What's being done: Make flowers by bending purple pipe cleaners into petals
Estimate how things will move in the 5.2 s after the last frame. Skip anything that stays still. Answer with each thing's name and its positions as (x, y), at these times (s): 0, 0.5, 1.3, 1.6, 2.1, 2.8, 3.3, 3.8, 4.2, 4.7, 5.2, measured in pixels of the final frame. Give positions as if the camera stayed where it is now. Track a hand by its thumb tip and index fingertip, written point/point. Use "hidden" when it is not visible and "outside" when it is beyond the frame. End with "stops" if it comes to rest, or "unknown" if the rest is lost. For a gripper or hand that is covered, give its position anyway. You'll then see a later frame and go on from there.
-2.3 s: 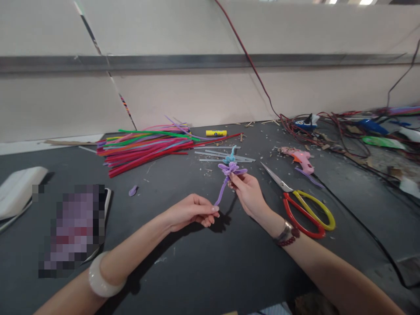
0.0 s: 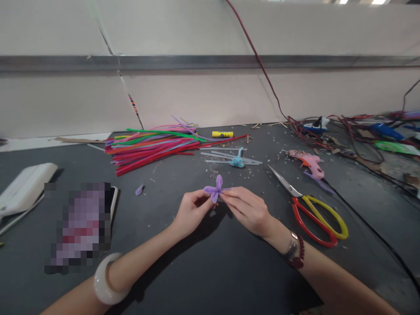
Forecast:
purple pipe cleaner flower: (217, 191) (224, 201) (219, 198) (217, 206) (216, 211) (216, 210) (211, 195) (212, 195) (213, 196) stops
left hand: (218, 199)/(219, 203) (222, 205)/(225, 208) (215, 201)/(218, 209) (223, 201)/(221, 206) (226, 208)/(223, 214) (225, 207)/(222, 211) (217, 191)/(216, 195) (217, 191)/(216, 196) (218, 192)/(217, 195) (219, 196)/(217, 196) (221, 200)/(216, 198)
right hand: (229, 204)/(217, 199) (232, 189)/(226, 180) (226, 197)/(228, 202) (224, 201)/(225, 207) (228, 200)/(230, 212) (228, 196)/(228, 207) (222, 204)/(221, 211) (223, 197)/(221, 205) (223, 196)/(221, 202) (223, 201)/(219, 195) (224, 200)/(219, 196)

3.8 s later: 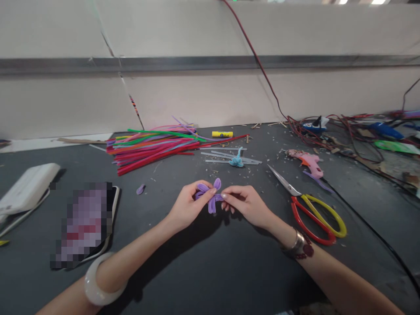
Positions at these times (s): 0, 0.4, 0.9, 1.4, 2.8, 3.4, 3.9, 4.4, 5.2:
left hand: (217, 190)/(216, 195) (218, 191)/(217, 194) (218, 194)/(217, 194) (221, 199)/(216, 197) (222, 202)/(222, 203) (216, 190)/(218, 187) (218, 191)/(217, 188) (219, 194)/(219, 193) (215, 190)/(219, 192)
right hand: (222, 196)/(220, 203) (223, 195)/(221, 201) (222, 199)/(219, 194) (223, 199)/(219, 195) (223, 194)/(224, 203) (221, 193)/(220, 199) (226, 192)/(222, 193) (224, 194)/(223, 199) (224, 193)/(222, 194)

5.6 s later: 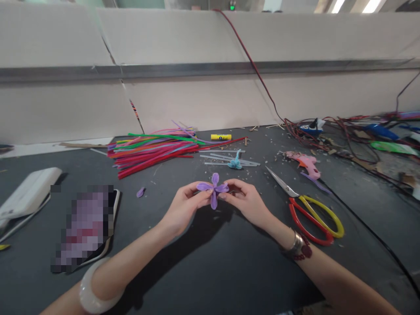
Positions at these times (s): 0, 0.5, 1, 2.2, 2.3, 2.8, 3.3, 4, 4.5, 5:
purple pipe cleaner flower: (215, 189) (212, 193) (214, 193) (214, 197) (213, 197) (214, 198) (215, 197) (216, 197) (215, 196) (211, 193)
left hand: (213, 191)/(215, 189) (216, 196)/(219, 192) (218, 196)/(222, 192) (218, 199)/(218, 203) (218, 199)/(218, 203) (218, 199)/(219, 202) (219, 200)/(222, 198) (219, 200)/(222, 196) (215, 199)/(219, 197) (213, 195)/(215, 194)
right hand: (220, 197)/(221, 189) (220, 199)/(220, 202) (222, 196)/(220, 198) (223, 202)/(220, 195) (223, 201)/(220, 195) (224, 200)/(221, 196) (224, 197)/(221, 200) (223, 193)/(222, 204) (225, 191)/(222, 196) (220, 200)/(216, 204)

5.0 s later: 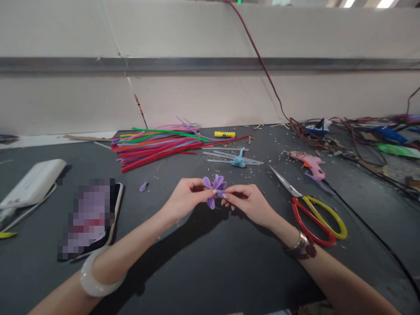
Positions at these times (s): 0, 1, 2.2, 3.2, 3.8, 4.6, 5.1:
purple pipe cleaner flower: (215, 190) (216, 184) (219, 183) (214, 187) (216, 186) (220, 203) (222, 203)
left hand: (217, 192)/(219, 190) (216, 186)/(216, 185) (214, 184)/(217, 180) (217, 193)/(219, 191) (219, 192)/(219, 184) (221, 197)/(222, 201) (218, 205)/(224, 203)
right hand: (224, 197)/(220, 200) (221, 201)/(218, 196) (228, 191)/(224, 193) (223, 195)/(221, 197) (226, 191)/(223, 194) (226, 198)/(217, 189) (227, 201)/(224, 194)

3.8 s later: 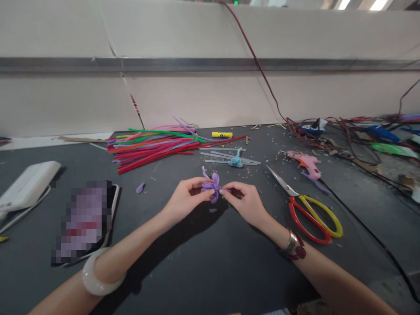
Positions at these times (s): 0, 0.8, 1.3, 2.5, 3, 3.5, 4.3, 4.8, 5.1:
purple pipe cleaner flower: (213, 186) (217, 203) (219, 203) (218, 202) (219, 203) (218, 204) (219, 206) stops
left hand: (216, 192)/(216, 184) (218, 198)/(220, 201) (215, 206)/(221, 204) (215, 211)/(219, 209) (217, 209)/(222, 207) (218, 211)/(223, 210) (215, 208)/(220, 213) (220, 213)/(224, 216) (218, 209)/(222, 216)
right hand: (223, 192)/(220, 194) (223, 199)/(214, 189) (224, 201)/(221, 194) (223, 202)/(223, 204) (225, 200)/(225, 200) (224, 202)/(223, 204) (224, 204)/(224, 206) (223, 201)/(219, 198) (223, 200)/(223, 200)

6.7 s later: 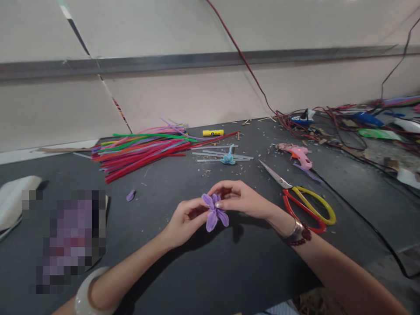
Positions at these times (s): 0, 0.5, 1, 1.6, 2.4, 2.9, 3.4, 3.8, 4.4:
purple pipe cleaner flower: (215, 211) (217, 222) (221, 232) (217, 211) (215, 211) (219, 220) (219, 219) (218, 218) (218, 215)
left hand: (215, 214)/(219, 212) (215, 224)/(217, 226) (219, 233)/(221, 234) (214, 219)/(216, 208) (213, 214)/(216, 219) (219, 223)/(216, 233) (219, 221)/(220, 223) (216, 218)/(215, 217) (214, 216)/(218, 217)
right hand: (216, 206)/(209, 198) (220, 217)/(216, 216) (225, 230)/(220, 228) (218, 211)/(216, 201) (221, 205)/(219, 205) (221, 208)/(212, 201) (220, 209)/(218, 210) (221, 210)/(218, 210) (217, 207)/(217, 205)

